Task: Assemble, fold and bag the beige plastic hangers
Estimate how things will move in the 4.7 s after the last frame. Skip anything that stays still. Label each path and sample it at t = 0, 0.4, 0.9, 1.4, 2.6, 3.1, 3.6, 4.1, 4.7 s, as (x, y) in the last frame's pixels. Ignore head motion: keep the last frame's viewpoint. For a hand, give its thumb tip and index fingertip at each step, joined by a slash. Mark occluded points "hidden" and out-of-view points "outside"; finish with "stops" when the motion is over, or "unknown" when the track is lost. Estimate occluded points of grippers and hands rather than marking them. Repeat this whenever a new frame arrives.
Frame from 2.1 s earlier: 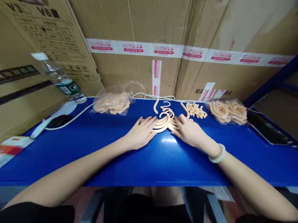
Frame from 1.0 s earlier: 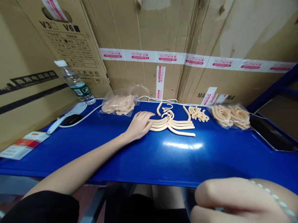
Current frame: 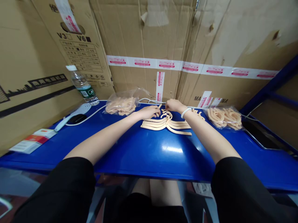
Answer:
beige plastic hanger: (160, 107) (157, 103) (160, 116) (154, 119) (151, 129) (154, 121) stops
beige hanger hook: (166, 106) (170, 94) (170, 121) (168, 120) (169, 122) (170, 123) (161, 120) stops
beige hanger arm: (184, 114) (184, 114) (184, 114) (184, 114) (184, 114) (184, 114) (184, 114) (183, 108) (170, 116)
left hand: (155, 115)/(159, 116) (155, 110)/(158, 111) (163, 125)/(162, 125) (162, 131)/(158, 124) (162, 134)/(158, 136) (164, 133)/(159, 128) stops
right hand: (168, 109)/(166, 109) (170, 99)/(170, 99) (176, 120)/(174, 119) (168, 128)/(172, 124) (166, 129)/(169, 132) (164, 129)/(168, 132) (186, 116)/(181, 116) (186, 110)/(184, 109) (169, 125)/(173, 124)

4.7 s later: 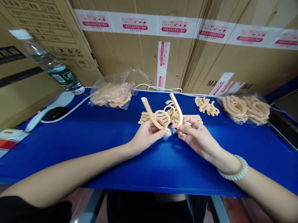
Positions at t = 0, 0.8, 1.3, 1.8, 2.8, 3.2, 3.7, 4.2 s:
beige plastic hanger: (155, 120) (167, 132) (168, 132) (168, 124) (172, 127) (170, 114) (169, 107) (168, 106)
beige hanger hook: (163, 116) (164, 126) (166, 121) (165, 108) hidden hidden hidden hidden
beige hanger arm: (178, 110) (182, 118) (183, 117) (194, 120) (186, 132) hidden hidden hidden
stack of beige hangers: (172, 116) (172, 116) (172, 116) (172, 116) (173, 119) (170, 110) (169, 104) (169, 103)
left hand: (169, 133)/(163, 126) (170, 139)/(166, 131) (170, 137)/(165, 130) (165, 127)/(158, 121) (152, 126)/(148, 129) (148, 116)/(149, 117) (147, 113)/(150, 109) (148, 112)/(151, 107)
right hand: (179, 126)/(183, 123) (173, 135)/(173, 132) (172, 136)/(175, 134) (180, 127)/(185, 125) (200, 132)/(198, 134) (193, 118)/(192, 119) (191, 112)/(188, 114) (192, 114)/(190, 114)

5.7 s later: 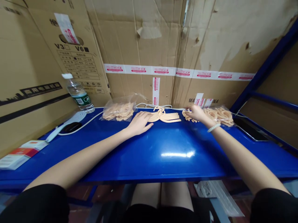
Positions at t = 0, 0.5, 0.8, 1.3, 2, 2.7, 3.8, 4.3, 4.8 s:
beige plastic hanger: (160, 118) (160, 118) (160, 118) (160, 118) (159, 119) (159, 116) (159, 118) (158, 114) (160, 129)
small beige hanger end clip: hidden hidden (192, 117) (190, 111) (184, 109) (189, 115) (189, 115) (192, 113) (192, 129)
left hand: (152, 123)/(153, 116) (151, 125)/(153, 120) (150, 125)/(151, 118) (150, 125)/(153, 121) (150, 125)/(154, 123) (148, 123)/(154, 120) (148, 123)/(154, 121) (150, 124)/(154, 119) (148, 129)/(149, 131)
right hand: (184, 111)/(182, 109) (190, 118)/(189, 115) (191, 117)/(190, 117) (192, 112)/(192, 112) (184, 115)/(187, 116) (182, 118)/(183, 119) (179, 120)/(183, 122) (183, 116)/(185, 115) (193, 127)/(191, 126)

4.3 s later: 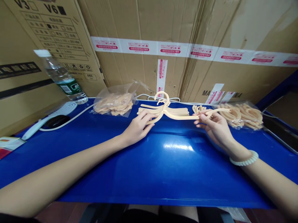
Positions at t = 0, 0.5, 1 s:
beige plastic hanger: (164, 110) (165, 130) (164, 127)
small beige hanger end clip: (213, 112) (210, 133) (204, 134)
left hand: (152, 123)/(159, 116) (149, 130)/(151, 132) (148, 127)/(148, 130)
right hand: (200, 116)/(201, 114) (212, 131)/(208, 129) (203, 134)/(206, 134)

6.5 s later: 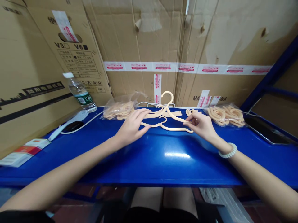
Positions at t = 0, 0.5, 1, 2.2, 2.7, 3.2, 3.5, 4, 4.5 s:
beige plastic hanger: (166, 108) (163, 120) (162, 119) (159, 113) (160, 115) (160, 117) (160, 117) (159, 112) (158, 116)
small beige hanger end clip: hidden hidden (190, 114) (181, 111) (188, 112) (186, 114) (186, 112) (191, 108) (189, 116)
left hand: (150, 126)/(153, 115) (148, 126)/(150, 127) (149, 127)/(151, 128) (146, 124)/(148, 125) (146, 124)/(148, 126) (146, 125)/(149, 126) (147, 125)/(149, 126) (149, 127)/(150, 124) (142, 121)/(142, 123)
right hand: (183, 122)/(187, 123) (193, 115)/(195, 117) (190, 119)/(188, 116) (189, 114)/(191, 115) (187, 118)/(188, 119) (185, 121)/(187, 122) (184, 122)/(187, 123) (187, 117)/(188, 116) (197, 116)/(197, 115)

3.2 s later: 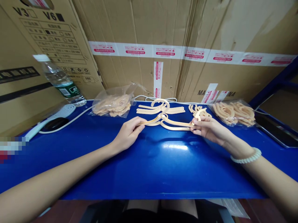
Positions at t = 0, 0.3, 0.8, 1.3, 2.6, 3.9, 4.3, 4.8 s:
beige plastic hanger: (162, 116) (162, 115) (161, 109) (159, 115) (162, 124) stops
small beige hanger end clip: (199, 115) (200, 113) (209, 109) (202, 118) (196, 129) (200, 130) (203, 131) (203, 131)
left hand: (145, 124)/(148, 125) (145, 125)/(148, 125) (148, 127)/(149, 123) (139, 121)/(139, 123) (141, 127)/(146, 125) (145, 129)/(147, 127) stops
right hand: (192, 121)/(194, 122) (192, 123)/(194, 123) (196, 117)/(195, 115) (208, 115)/(206, 114) (191, 133)/(192, 131) (193, 126)/(194, 129) (194, 124)/(197, 127) (199, 118)/(203, 123)

